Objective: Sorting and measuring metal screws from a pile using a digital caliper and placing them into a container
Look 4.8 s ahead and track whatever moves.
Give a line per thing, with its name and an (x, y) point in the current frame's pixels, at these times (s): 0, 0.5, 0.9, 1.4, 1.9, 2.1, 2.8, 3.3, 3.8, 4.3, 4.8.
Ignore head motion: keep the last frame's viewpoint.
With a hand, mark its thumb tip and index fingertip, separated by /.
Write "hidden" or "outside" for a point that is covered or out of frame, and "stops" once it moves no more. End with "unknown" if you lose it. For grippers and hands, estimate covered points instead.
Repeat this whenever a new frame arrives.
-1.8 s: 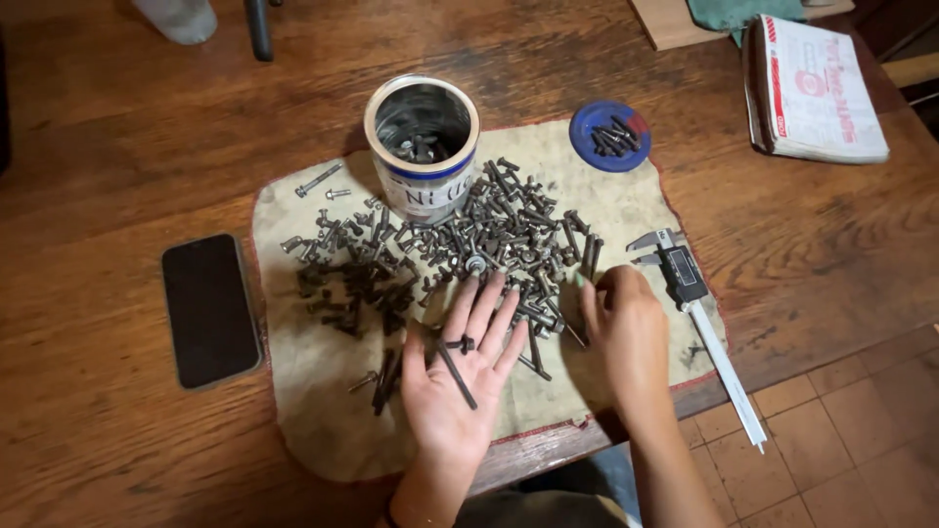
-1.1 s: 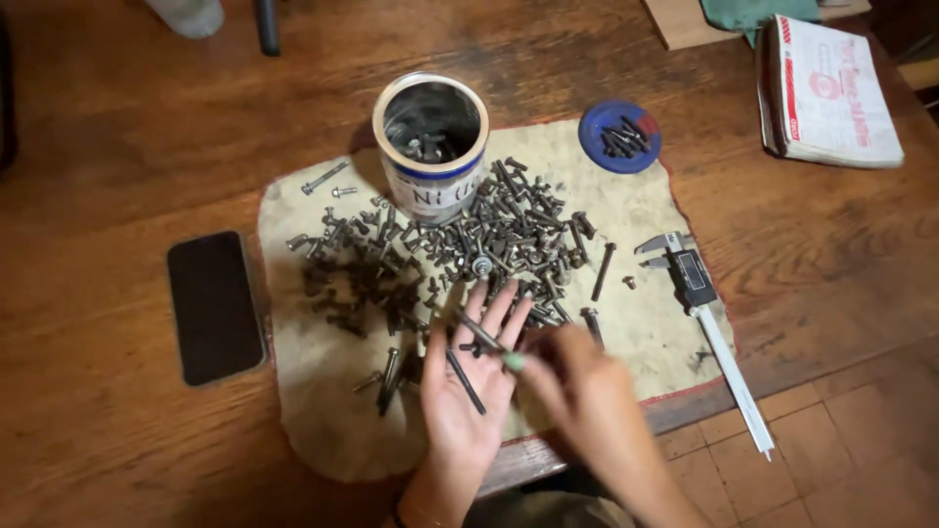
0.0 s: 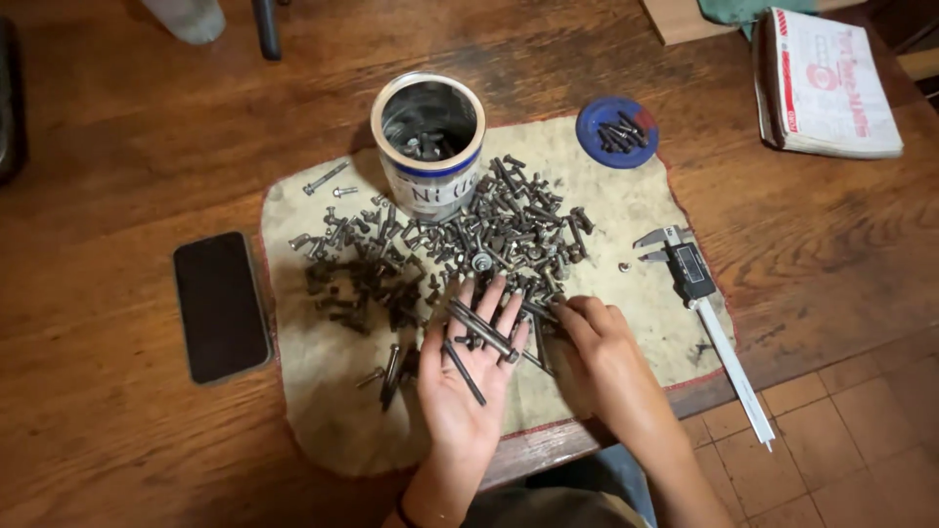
handful of long bolts: (474, 346) (479, 342) (464, 351) (465, 348) (468, 351) (467, 354) (470, 353) (484, 355) (484, 354) (437, 79) hidden
left hand: (437, 321)/(472, 280) (438, 317)/(477, 278) (415, 329)/(458, 279) (415, 327)/(459, 277) (425, 326)/(464, 281) (424, 326)/(461, 280) (423, 330)/(466, 286) (436, 327)/(498, 288) (441, 325)/(501, 291) (491, 67)/(467, 72) (495, 87)/(430, 57)
right hand: (554, 339)/(549, 304) (547, 336)/(552, 324) (572, 350)/(577, 330) (549, 338)/(548, 326) (533, 367)/(549, 339) (506, 366)/(515, 334) (595, 333)/(602, 304) (557, 332)/(561, 314) (517, 352)/(531, 317) (621, 306)/(608, 323) (621, 298)/(612, 321)

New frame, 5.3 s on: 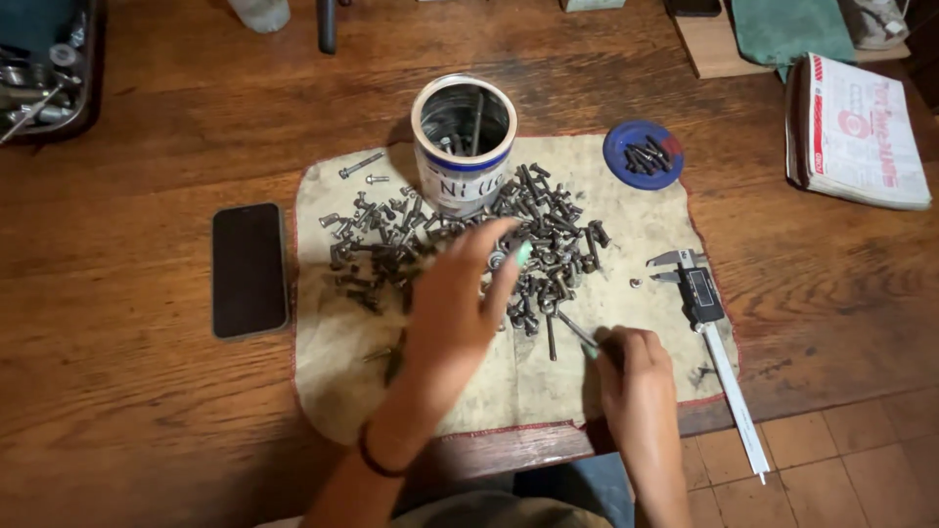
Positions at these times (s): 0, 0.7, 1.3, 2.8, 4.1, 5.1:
long thin steel bolt: (581, 333) (522, 333) (468, 333) (440, 337) (441, 341) (439, 311)
handful of short screws: hidden hidden hidden (443, 323) (441, 319) (442, 287)
left hand: (513, 248)/(511, 217) (392, 285)/(428, 291) (439, 301)/(474, 278) (398, 306)/(456, 281) (412, 306)/(444, 281) (416, 271)/(452, 251)
right hand: (600, 355)/(608, 334) (495, 335)/(471, 295) (479, 328)/(485, 285) (476, 253)/(501, 241) (471, 263)/(463, 240) (512, 260)/(496, 243)

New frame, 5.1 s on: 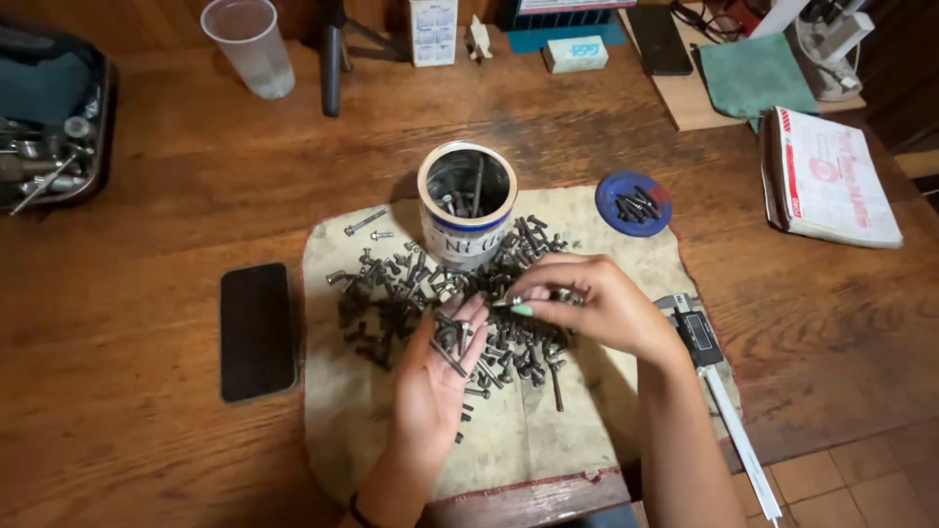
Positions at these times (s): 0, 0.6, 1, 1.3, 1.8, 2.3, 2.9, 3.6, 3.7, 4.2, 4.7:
digital caliper: (707, 364) (707, 364) (707, 364) (707, 364) (707, 364) (706, 365) (717, 374) (593, 359) (593, 361) (580, 371) (584, 370)
handful of short screws: (452, 334) (465, 336) (480, 132) hidden hidden hidden hidden hidden hidden hidden hidden
silver flange screw: (508, 302) (519, 305) (538, 312) (539, 283) (520, 308) (514, 332) (515, 343) (501, 337) stops
left hand: (426, 321)/(459, 299) (446, 309)/(474, 312) (496, 126)/(475, 132) (496, 184)/(481, 161) (512, 320)/(512, 295) (508, 348)/(513, 329) (504, 348)/(518, 336) (487, 341)/(500, 325) (487, 341)/(501, 328) (486, 343)/(488, 336) (487, 343)/(490, 331)
right hand: (523, 311)/(507, 294) (529, 305)/(518, 287) (538, 304)/(524, 286) (544, 275)/(537, 256) (545, 317)/(574, 258) (717, 398)/(731, 390) (713, 382)/(729, 372) (581, 380)/(602, 368) (581, 381)/(600, 368) (569, 396)/(591, 376) (572, 390)/(593, 376)

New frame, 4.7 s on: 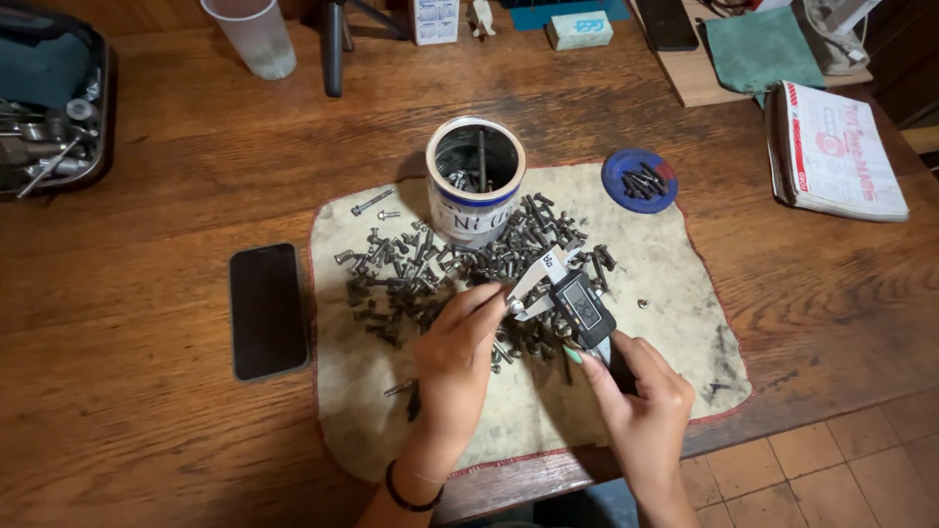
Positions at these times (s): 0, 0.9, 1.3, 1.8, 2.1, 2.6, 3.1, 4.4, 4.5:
digital caliper: (596, 336) (599, 334) (600, 336) (602, 335) (603, 335) (626, 336) (719, 323) (698, 333) (698, 333)
silver flange screw: (516, 307) (518, 307) (519, 306) (520, 306) (521, 306) (541, 307) (623, 191) hidden hidden
left hand: (500, 311)/(503, 298) (503, 311)/(508, 297) (504, 311)/(508, 297) (507, 313)/(508, 295) (505, 312)/(509, 298) (513, 315)/(530, 298) (589, 192)/(606, 200) (407, 263)/(412, 245) (406, 255)/(420, 243)
right hand: (584, 356)/(604, 342) (583, 352)/(607, 343) (583, 351)/(609, 344) (585, 351)/(611, 344) (587, 352)/(614, 347) (605, 352)/(628, 350) (696, 340)/(709, 343) (645, 321)/(663, 291) (594, 288)/(593, 257)

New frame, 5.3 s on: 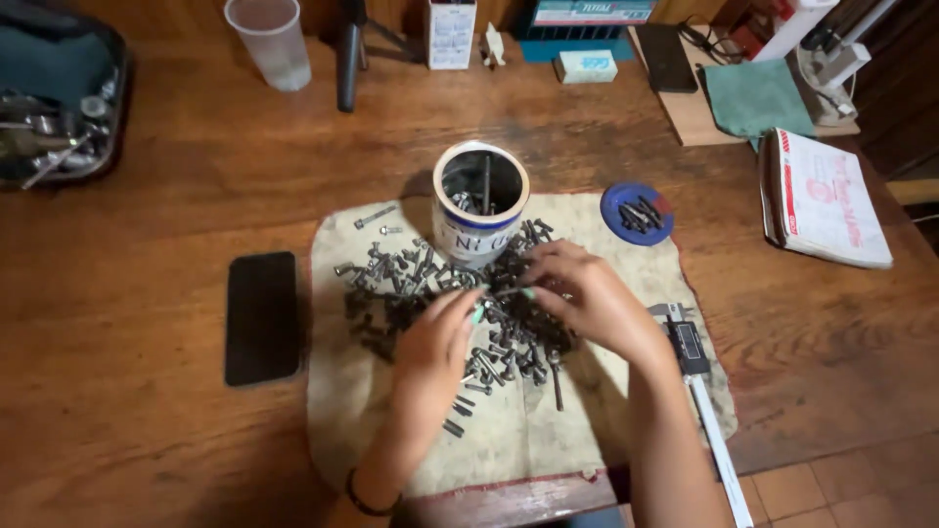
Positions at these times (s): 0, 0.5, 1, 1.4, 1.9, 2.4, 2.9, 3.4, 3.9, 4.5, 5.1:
handful of dark bolts: (499, 295) (476, 325) (449, 301) (451, 308) (481, 350) (483, 333) (428, 313) (426, 339) (439, 343) stops
left hand: (462, 317)/(478, 291) (461, 315)/(467, 300) (446, 316)/(443, 303) (456, 311)/(457, 291) (486, 350)/(486, 338) (485, 342)/(478, 316) (426, 311)/(431, 284) (419, 300)/(435, 285) (426, 312)/(443, 299) (432, 319)/(438, 297) (402, 318)/(428, 319)
right hand: (530, 294)/(525, 280) (486, 339)/(475, 313) (505, 317)/(508, 304) (519, 339)/(518, 325) (547, 324)/(537, 323) (501, 321)/(510, 324) (499, 322)/(502, 305) (495, 354)/(488, 351) (494, 304)/(490, 287) (489, 370)/(473, 360) (524, 298)/(518, 288)

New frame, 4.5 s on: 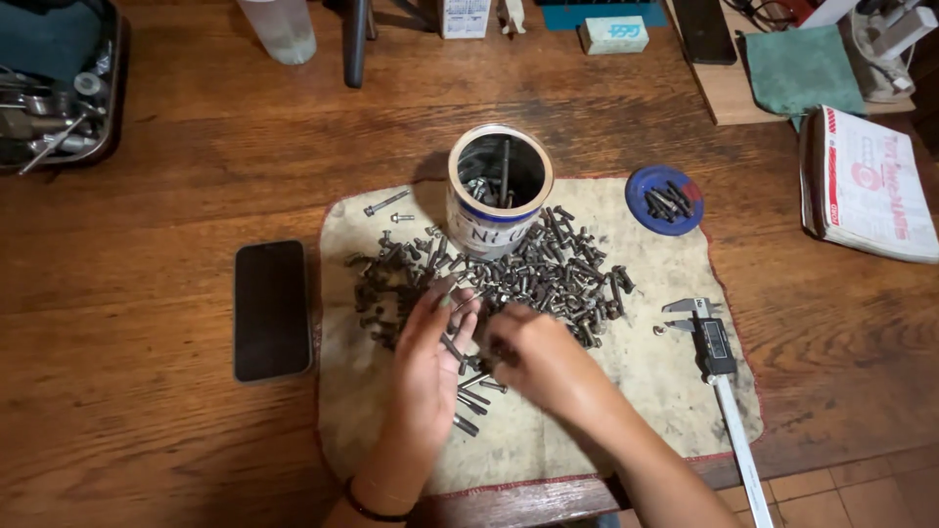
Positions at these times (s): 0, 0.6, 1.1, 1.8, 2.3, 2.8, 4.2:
handful of dark bolts: (453, 340) (447, 338) (455, 337) (454, 338) (377, 308) (404, 304) (427, 321)
left hand: (444, 308)/(451, 284) (413, 305)/(440, 307) (446, 302)/(467, 304) (416, 302)/(457, 280) (349, 280)/(360, 271) (381, 277)/(392, 262) (396, 288)/(409, 270)
right hand: (503, 360)/(487, 350) (540, 287)/(535, 276) (506, 311)/(522, 300) (498, 296)/(491, 280) (476, 276)/(468, 267) (482, 273)/(478, 263) (434, 294)/(432, 270)

